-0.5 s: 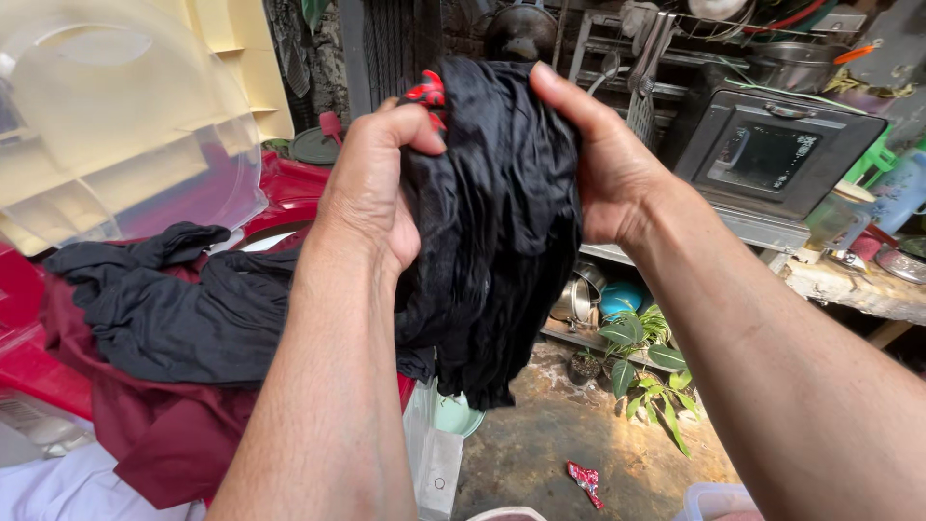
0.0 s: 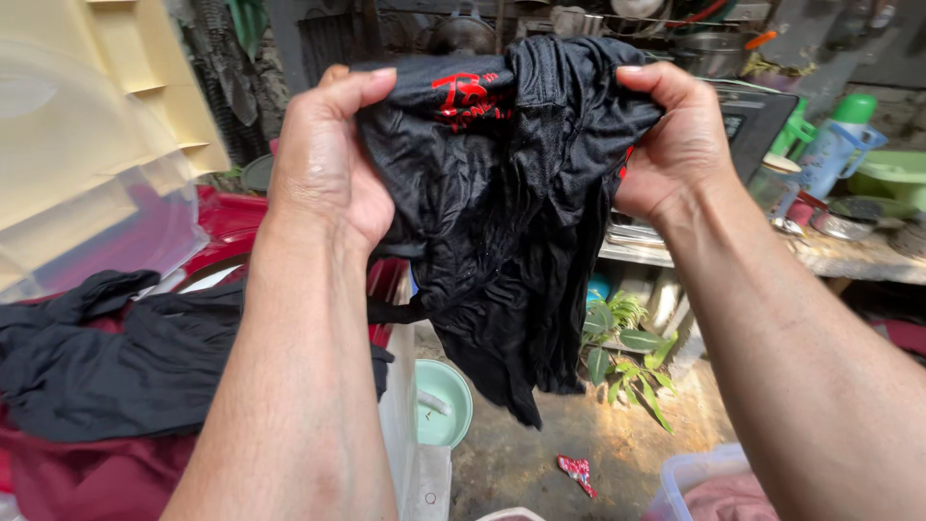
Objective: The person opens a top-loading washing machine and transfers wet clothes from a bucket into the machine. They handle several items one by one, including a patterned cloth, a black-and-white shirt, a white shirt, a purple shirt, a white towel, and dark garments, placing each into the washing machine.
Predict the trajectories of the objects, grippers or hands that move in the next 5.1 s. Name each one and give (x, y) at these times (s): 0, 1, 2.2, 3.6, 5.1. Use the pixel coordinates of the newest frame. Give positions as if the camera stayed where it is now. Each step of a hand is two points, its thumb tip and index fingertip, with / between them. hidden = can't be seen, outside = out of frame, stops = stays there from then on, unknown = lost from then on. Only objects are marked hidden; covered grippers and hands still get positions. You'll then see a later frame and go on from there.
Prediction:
black shirt with red print: (506, 210) (700, 235) (570, 390) hidden outside
plain dark garment: (123, 359) (123, 359) (123, 359) (318, 164) (682, 320)
left hand: (385, 72)/(358, 85) (591, 200)/(591, 131) (562, 361)/(558, 339) (360, 253)/(349, 218) (649, 254)/(644, 229)
right hand: (623, 52)/(572, 60) (736, 83)/(719, 86) (608, 290)/(595, 290) (434, 65)/(429, 54) (698, 278)/(672, 251)

